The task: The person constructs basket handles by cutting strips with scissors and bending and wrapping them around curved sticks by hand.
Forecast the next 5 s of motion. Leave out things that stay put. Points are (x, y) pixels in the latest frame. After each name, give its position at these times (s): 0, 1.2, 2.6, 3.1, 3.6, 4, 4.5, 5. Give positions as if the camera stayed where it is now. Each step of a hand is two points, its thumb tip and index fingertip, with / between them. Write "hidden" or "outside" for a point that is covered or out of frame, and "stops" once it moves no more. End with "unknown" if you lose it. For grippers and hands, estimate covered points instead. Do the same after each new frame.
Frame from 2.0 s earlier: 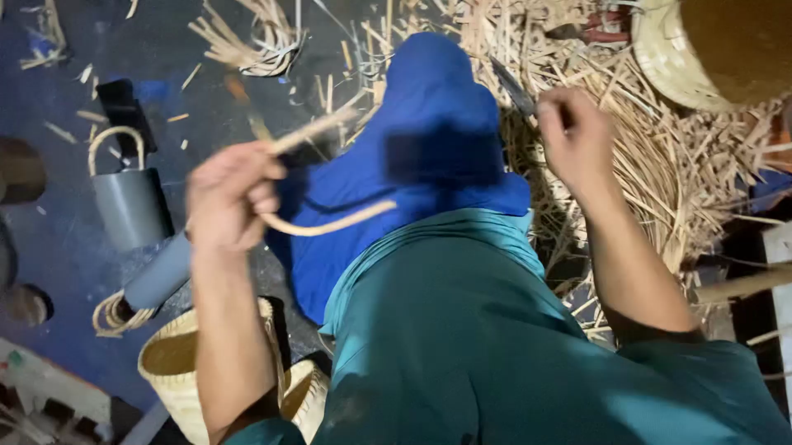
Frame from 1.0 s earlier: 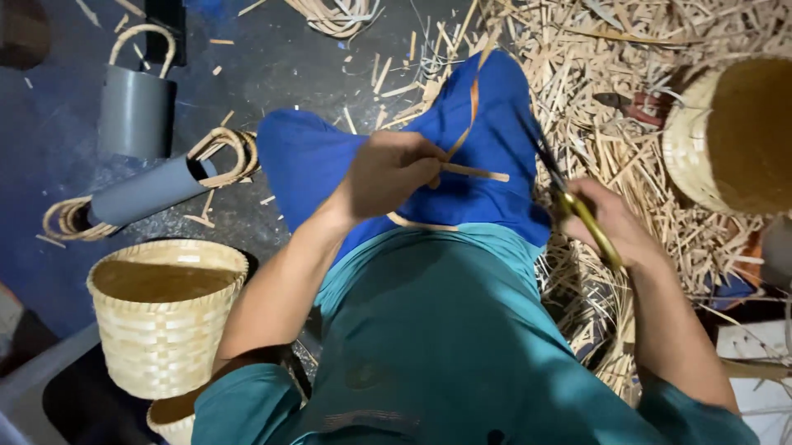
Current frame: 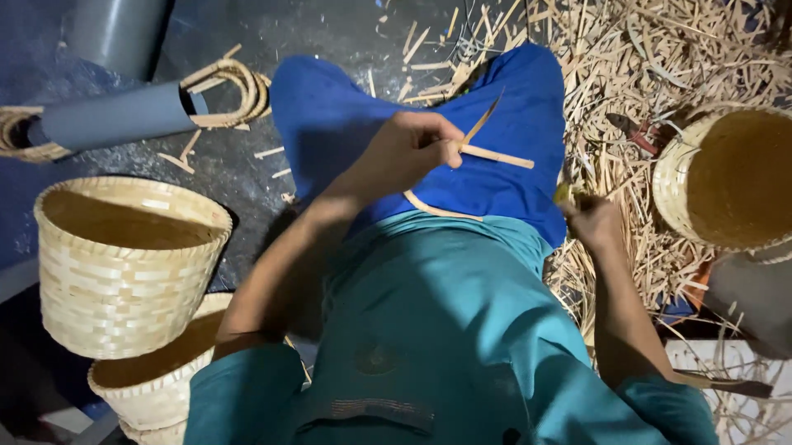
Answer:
U-shaped rattan stick: (408, 189) (439, 207) (447, 212) (441, 213) (439, 214) (435, 212) (439, 213) (451, 207)
short thin binding strip: (480, 124) (481, 166) (495, 180) (493, 177) (485, 178) stops
left hand: (454, 151)/(459, 151) (471, 166)/(476, 165) (473, 175)/(476, 176) (473, 173)/(476, 174) (468, 174)/(478, 174) (468, 174)/(475, 177) (476, 189)/(464, 184) (481, 188)/(469, 187)
right hand: (568, 201)/(577, 198) (485, 177)/(500, 155) (524, 163)/(506, 167) (516, 165)/(511, 166) (499, 172)/(496, 165) (487, 194)/(494, 166) (490, 188)/(494, 169) (501, 170)/(506, 153)

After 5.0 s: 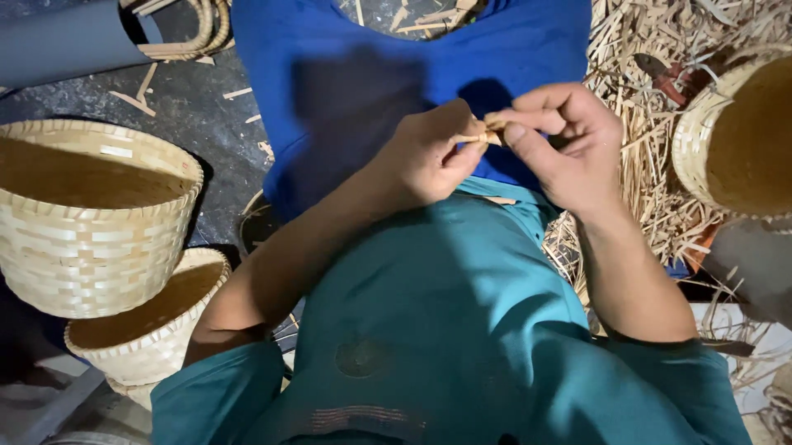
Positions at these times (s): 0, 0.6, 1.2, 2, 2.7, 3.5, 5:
U-shaped rattan stick: (445, 167) (535, 182) (605, 182) (488, 44) (478, 65) (506, 81) (448, 216)
short thin binding strip: (485, 131) (566, 173) (639, 182) (539, 27) (516, 21) (541, 33) (422, 241)
left hand: (484, 146)/(469, 144) (533, 183)/(552, 172) (624, 206)/(642, 168) (524, 45)/(535, 1) (488, 51)/(481, 26) (521, 118)/(559, 72) (330, 244)/(389, 242)
right hand: (510, 125)/(520, 103) (571, 194)/(568, 196) (652, 212)/(648, 233) (541, 57)/(515, 75) (522, 50)/(520, 24) (540, 51)/(533, 61) (473, 239)/(457, 237)

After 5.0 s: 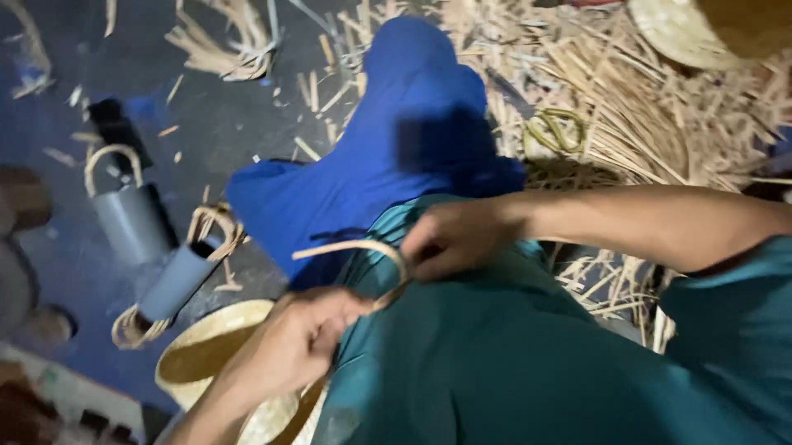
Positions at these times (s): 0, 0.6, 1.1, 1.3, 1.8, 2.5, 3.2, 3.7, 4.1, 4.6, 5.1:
U-shaped rattan stick: (401, 266) (385, 244) (389, 250) (392, 227) (437, 227) (427, 244) (344, 172) (340, 178) (351, 183) stops
short thin binding strip: (389, 297) (388, 285) (388, 294) hidden hidden hidden (339, 169) (333, 184) (343, 177) (339, 184) (342, 189)
left hand: (329, 331)/(367, 309) (383, 293)/(385, 284) (381, 302)/(377, 297) (371, 242)/(369, 237) (380, 216)/(384, 195) (384, 305)/(387, 299) (333, 186)/(316, 159) (333, 198)/(319, 161) (345, 204)/(327, 171) (339, 211)/(319, 174) (340, 212)/(320, 184)
right hand: (420, 276)/(415, 278) (401, 293)/(431, 269) (404, 293)/(434, 270) (397, 235)/(407, 226) (410, 201)/(407, 201) (433, 299)/(461, 280) (363, 171)/(358, 146) (351, 199)/(343, 175) (365, 193)/(354, 157) (362, 201)/(355, 167) (357, 204)/(352, 175)

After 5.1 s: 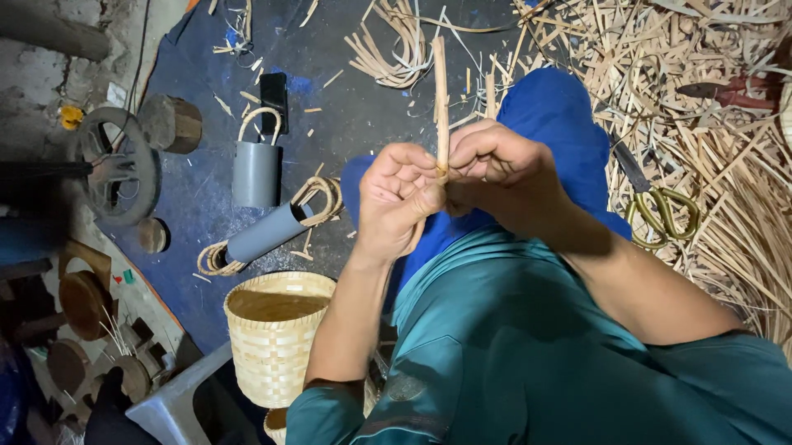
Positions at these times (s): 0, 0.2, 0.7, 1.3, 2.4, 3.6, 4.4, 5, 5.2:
scissors with brass-coloured handles: (642, 189) (642, 189) (642, 189) (642, 189) (622, 167) (489, 172) (619, 156) hidden hidden
U-shaped rattan stick: (448, 173) (459, 168) (465, 190) (494, 207) (453, 186) (440, 121) (369, 148) (299, 166) (299, 166)
short thin binding strip: (443, 173) (457, 159) (463, 188) (476, 200) (421, 194) (437, 130) hidden hidden hidden
left hand: (435, 191)/(427, 165) (451, 170)/(440, 146) (440, 170)/(451, 155) (462, 176)/(476, 174) (409, 186)/(414, 177) (406, 157)/(398, 141) (329, 159)/(326, 151) (359, 163)/(341, 162) (359, 157)/(344, 155)
right hand: (451, 190)/(456, 164) (466, 177)/(473, 153) (474, 194)/(486, 201) (474, 214)/(478, 209) (622, 176)/(630, 182) (511, 194)/(536, 157) (613, 163)/(644, 162) (563, 108)/(574, 107) (426, 106)/(408, 76)

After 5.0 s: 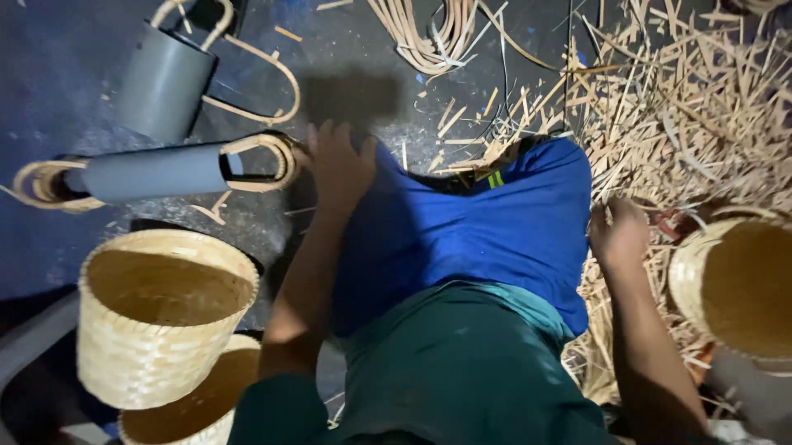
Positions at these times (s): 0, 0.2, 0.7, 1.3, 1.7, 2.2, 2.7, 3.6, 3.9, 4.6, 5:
U-shaped rattan stick: hidden hidden hidden hidden (463, 44) (492, 38) (412, 160) (425, 242) (445, 251) (611, 264) (517, 220)
long thin binding strip: hidden hidden hidden hidden hidden hidden hidden hidden (734, 172) (636, 255) (606, 232)
bundle of bent rattan sticks: (427, 35) (427, 35) (454, 25) (442, 35) (436, 23) (465, 0) stops
left hand: (372, 143)/(345, 125) (377, 138)/(354, 120) (376, 146)/(354, 128) (366, 144)/(347, 131) (368, 140)/(349, 123) (374, 135)/(360, 120) (397, 137)/(399, 125) (430, 180)/(428, 187) (445, 193)/(444, 181) (645, 232)/(646, 233) (566, 152)/(563, 143)
right hand: (596, 205)/(604, 209) (478, 120)/(483, 77) (483, 67)/(481, 39) (497, 91)/(507, 74) (458, 84)/(456, 50) (486, 50)/(491, 57) (413, 206)/(417, 185) unknown

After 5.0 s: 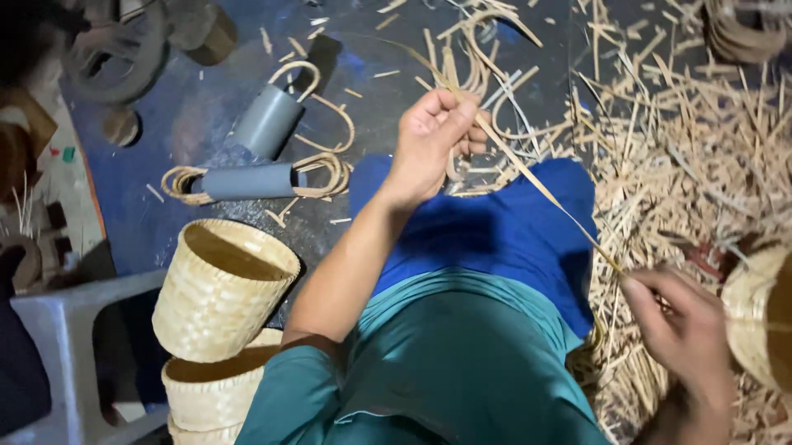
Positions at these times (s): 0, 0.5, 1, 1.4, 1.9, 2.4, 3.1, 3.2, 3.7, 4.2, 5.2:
U-shaped rattan stick: (453, 167) (382, 135) (366, 95) (485, 162) (472, 261) (515, 225) (509, 204) (514, 207) (526, 213) (530, 214) (513, 196)
long thin binding strip: (532, 179) (465, 149) (430, 169) (516, 275) (536, 253) (549, 211) (565, 208) (559, 213) (557, 221) (554, 219) (519, 218)
left hand: (469, 106)/(472, 105) (375, 75)/(375, 71) (385, 102)/(390, 111) (481, 170)/(481, 147) (491, 207)/(484, 217) (527, 226)/(526, 215) (512, 209)/(518, 188) (516, 214)/(524, 187) (527, 222)/(533, 208) (530, 220)/(534, 209) (510, 196)/(509, 189)
right hand: (628, 286)/(626, 276) (711, 329)/(707, 335) (664, 264)/(682, 243) (558, 210)/(552, 196) (562, 259)/(566, 249) (564, 216)/(572, 216) (580, 220)/(571, 213) (574, 224)/(560, 215) (567, 232)/(554, 218) (568, 228)/(559, 216) (517, 232)/(511, 237)

